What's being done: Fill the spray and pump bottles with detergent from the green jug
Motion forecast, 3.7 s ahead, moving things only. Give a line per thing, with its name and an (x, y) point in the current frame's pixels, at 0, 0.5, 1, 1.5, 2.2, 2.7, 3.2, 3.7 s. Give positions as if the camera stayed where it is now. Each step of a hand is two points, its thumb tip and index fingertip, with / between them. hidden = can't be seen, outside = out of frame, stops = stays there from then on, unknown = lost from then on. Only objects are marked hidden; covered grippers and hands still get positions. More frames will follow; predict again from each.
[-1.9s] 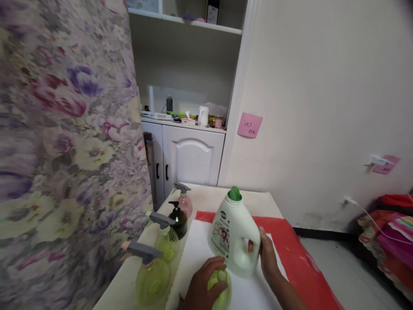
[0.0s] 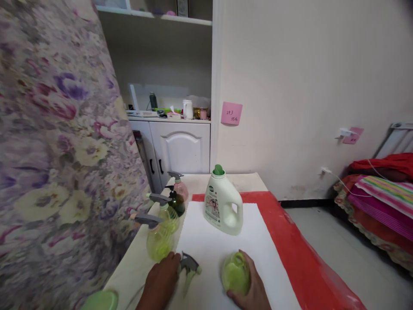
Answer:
grey spray head with green nozzle: (190, 265) (191, 263) (174, 225) (212, 228) (247, 240) (238, 251) (222, 241) (218, 245)
left hand: (171, 277)/(181, 261) (176, 271)/(183, 263) (182, 229)/(183, 223) (222, 229)/(220, 226) (251, 244)/(247, 233) (247, 256)/(242, 244) (235, 246)/(230, 235) (229, 247)/(225, 240)
right hand: (235, 294)/(241, 253) (235, 291)/(241, 253) (234, 294)/(240, 253) (232, 293)/(240, 251) (232, 288)/(238, 247) (234, 293)/(240, 250) (237, 292)/(237, 243) (232, 299)/(237, 249)

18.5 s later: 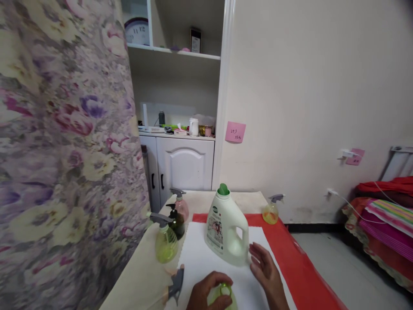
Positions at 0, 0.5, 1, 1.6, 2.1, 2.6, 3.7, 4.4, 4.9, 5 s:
pale green detergent jug: (226, 228) (226, 228) (236, 229) (287, 279) (279, 296) (284, 298) (292, 293) (295, 296) stops
round yellow-green spray bottle: (222, 299) (222, 291) (222, 285) outside outside outside outside stops
right hand: (253, 262)/(255, 246) (237, 229)/(239, 232) (247, 224)/(254, 237) (300, 269)/(303, 280) (297, 303)/(293, 295) (299, 307)/(299, 294) (298, 297)/(304, 285) stops

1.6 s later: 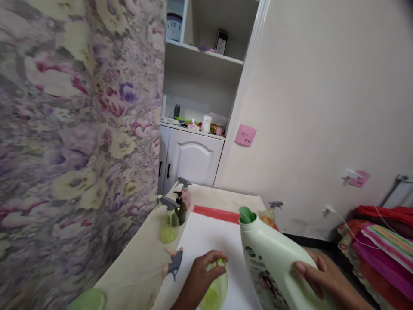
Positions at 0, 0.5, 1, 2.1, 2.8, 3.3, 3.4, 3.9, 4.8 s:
pale green detergent jug: (281, 269) (272, 280) (276, 284) (283, 281) (287, 282) (289, 283) stops
right hand: (294, 262)/(294, 274) (288, 288)/(284, 284) (288, 293)/(288, 285) (288, 285)/(295, 278) (290, 283)/(293, 278) (290, 283)/(295, 278) (290, 284)/(293, 278) (289, 282)/(294, 277) (288, 282)/(293, 274)

